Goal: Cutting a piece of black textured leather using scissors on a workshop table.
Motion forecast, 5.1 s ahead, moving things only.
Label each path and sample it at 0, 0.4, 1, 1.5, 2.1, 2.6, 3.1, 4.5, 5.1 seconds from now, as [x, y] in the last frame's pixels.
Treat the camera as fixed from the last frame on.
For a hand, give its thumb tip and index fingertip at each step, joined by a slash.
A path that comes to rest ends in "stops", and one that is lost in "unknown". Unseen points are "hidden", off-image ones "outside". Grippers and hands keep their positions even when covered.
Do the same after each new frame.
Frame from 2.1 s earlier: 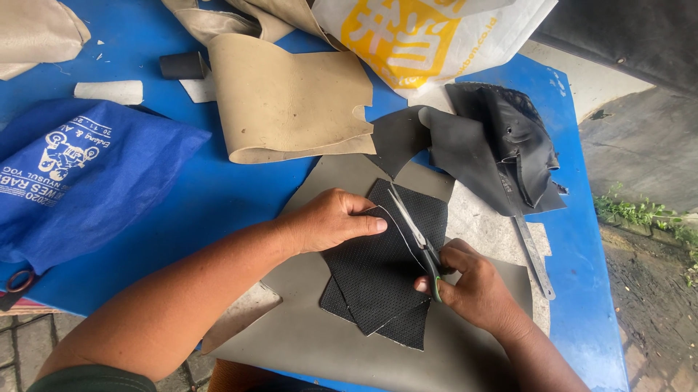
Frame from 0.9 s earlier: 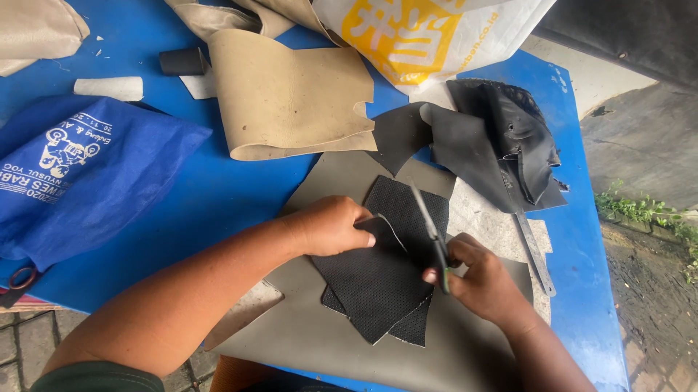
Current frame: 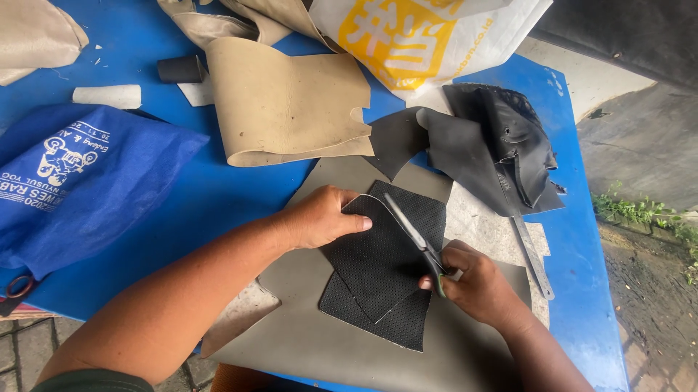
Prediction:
scissors with black and green handles: [422, 245] [430, 248] [432, 243] [421, 244] [416, 243] [440, 230] [440, 228] [414, 246] [413, 244]
black textured leather piece: [373, 259] [368, 241] [363, 234] [370, 250] [371, 263] [357, 251] [349, 268] [345, 260] [347, 263]
left hand: [368, 222]/[374, 220] [356, 208]/[364, 207] [361, 203]/[368, 191] [369, 222]/[375, 211] [371, 233]/[376, 228] [344, 204]/[364, 207] [372, 242]/[377, 225] [377, 216]/[386, 213] [379, 213]/[370, 224]
right hand: [421, 284]/[452, 280] [438, 284]/[461, 285] [431, 287]/[452, 274] [422, 279]/[443, 273] [416, 278]/[439, 268] [422, 265]/[439, 258] [424, 264]/[438, 253] [412, 285]/[444, 282] [414, 283]/[444, 282]

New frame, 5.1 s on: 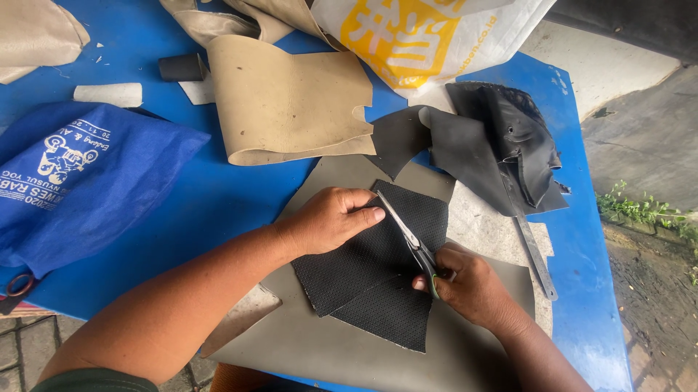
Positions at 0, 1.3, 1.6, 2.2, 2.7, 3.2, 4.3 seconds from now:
scissors with black and green handles: [414, 244] [419, 239] [418, 241] [414, 242] [411, 246] [412, 248] [429, 243]
left hand: [380, 213]/[370, 223] [380, 212]/[365, 222] [379, 210]/[380, 216] [385, 217]/[360, 227] [389, 227]/[375, 241] [387, 224]/[377, 236] [383, 217]/[354, 226]

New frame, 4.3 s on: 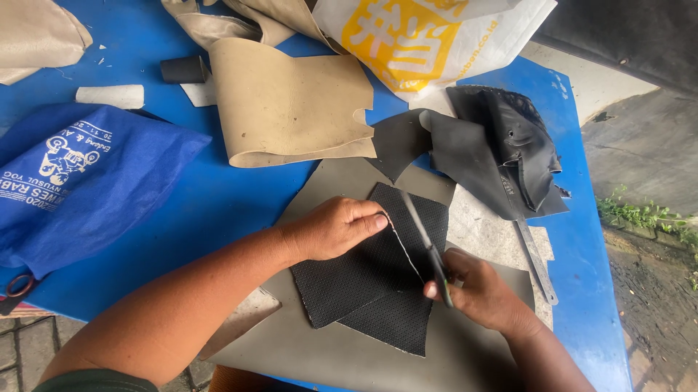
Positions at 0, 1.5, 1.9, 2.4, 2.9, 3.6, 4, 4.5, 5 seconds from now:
scissors with black and green handles: [430, 246] [430, 248] [439, 240] [448, 231] [433, 236] [419, 253] [423, 252] [415, 249] [415, 250]
black textured leather piece: [349, 273] [346, 254] [358, 242] [359, 232] [353, 252] [365, 264] [370, 262] [371, 263] [373, 272]
left hand: [384, 220]/[354, 229] [368, 211]/[369, 206] [366, 198]/[365, 191] [344, 188]/[357, 168] [344, 220]/[344, 205] [371, 221]/[366, 224] [375, 212]/[368, 225] [378, 219]/[386, 220] [383, 229]/[364, 241]
right hand: [423, 287]/[448, 287] [431, 290]/[467, 283] [436, 277]/[461, 283] [437, 268]/[456, 271] [424, 277]/[447, 267] [417, 296]/[445, 286] [420, 297]/[448, 286] [412, 289]/[447, 286] [413, 290]/[446, 287]

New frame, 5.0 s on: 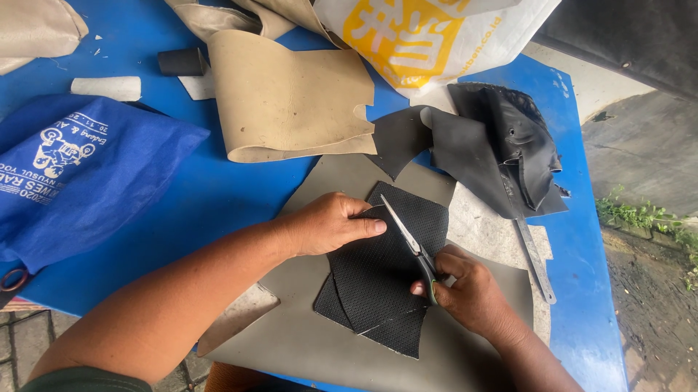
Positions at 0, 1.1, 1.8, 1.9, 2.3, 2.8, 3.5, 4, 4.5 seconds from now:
scissors with black and green handles: [416, 248] [423, 248] [431, 243] [437, 241] [437, 237] [424, 244] [437, 253] [425, 252] [424, 253]
black textured leather piece: [373, 270] [376, 256] [362, 222] [352, 232] [361, 251] [346, 249] [350, 254] [349, 260] [348, 264]
left hand: [383, 227]/[364, 239] [374, 210]/[375, 216] [358, 183]/[366, 185] [344, 197]/[359, 186] [374, 241]/[391, 208] [366, 216]/[368, 211] [367, 218]/[377, 211] [369, 225]/[379, 219] [377, 218]/[385, 215]
right hand: [413, 288]/[446, 286] [421, 290]/[453, 283] [435, 282]/[465, 280] [436, 281]/[467, 278] [427, 279]/[446, 275] [422, 289]/[447, 282] [447, 294]/[472, 291] [429, 293]/[464, 286] [433, 298]/[453, 287]

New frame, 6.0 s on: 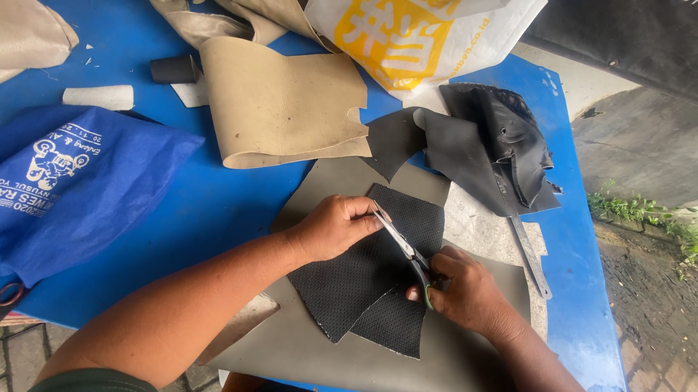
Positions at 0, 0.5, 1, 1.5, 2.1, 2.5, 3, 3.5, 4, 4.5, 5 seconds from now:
scissors with black and green handles: [410, 253] [410, 249] [406, 251] [406, 252] [409, 251] [408, 249] [415, 252] [416, 251] [414, 251] [434, 261] [432, 264]
left hand: [382, 223]/[388, 221] [385, 230]/[381, 230] [384, 233]/[387, 231] [384, 236]/[390, 235] [386, 236]/[385, 239] [386, 238]/[385, 235] [380, 238]/[380, 236] [380, 232]/[384, 227] [380, 242]/[387, 232] [378, 231]/[376, 226] [376, 228]/[378, 223]
right hand: [407, 294]/[443, 283] [414, 285]/[446, 282] [404, 292]/[441, 283] [404, 296]/[441, 285] [411, 287]/[446, 283] [409, 284]/[443, 281] [419, 294]/[444, 280] [420, 292]/[446, 279] [422, 281]/[453, 277] [449, 304]/[469, 291] [444, 308]/[472, 294]

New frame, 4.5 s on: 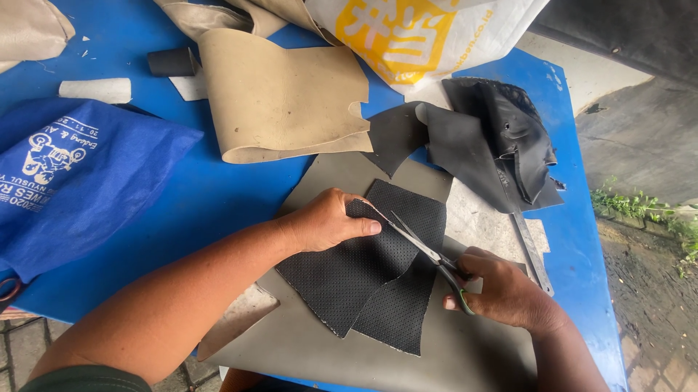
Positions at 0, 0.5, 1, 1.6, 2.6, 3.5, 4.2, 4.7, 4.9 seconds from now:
scissors with black and green handles: [435, 258] [433, 261] [429, 259] [421, 255] [414, 256] [412, 251] [430, 237] stops
left hand: [379, 227]/[377, 222] [377, 224]/[379, 219] [378, 229]/[381, 223] [382, 234]/[385, 228] [385, 237]/[387, 236] [381, 230]/[383, 231] [384, 225]/[389, 225] [362, 235]/[364, 216] [368, 217]/[357, 213]
right hand: [450, 301]/[470, 288] [445, 305]/[473, 291] [441, 296]/[473, 285] [426, 296]/[457, 286] [418, 298]/[446, 286] [416, 290]/[456, 281] [429, 278]/[449, 274] [433, 272]/[467, 274] [433, 275]/[468, 276]

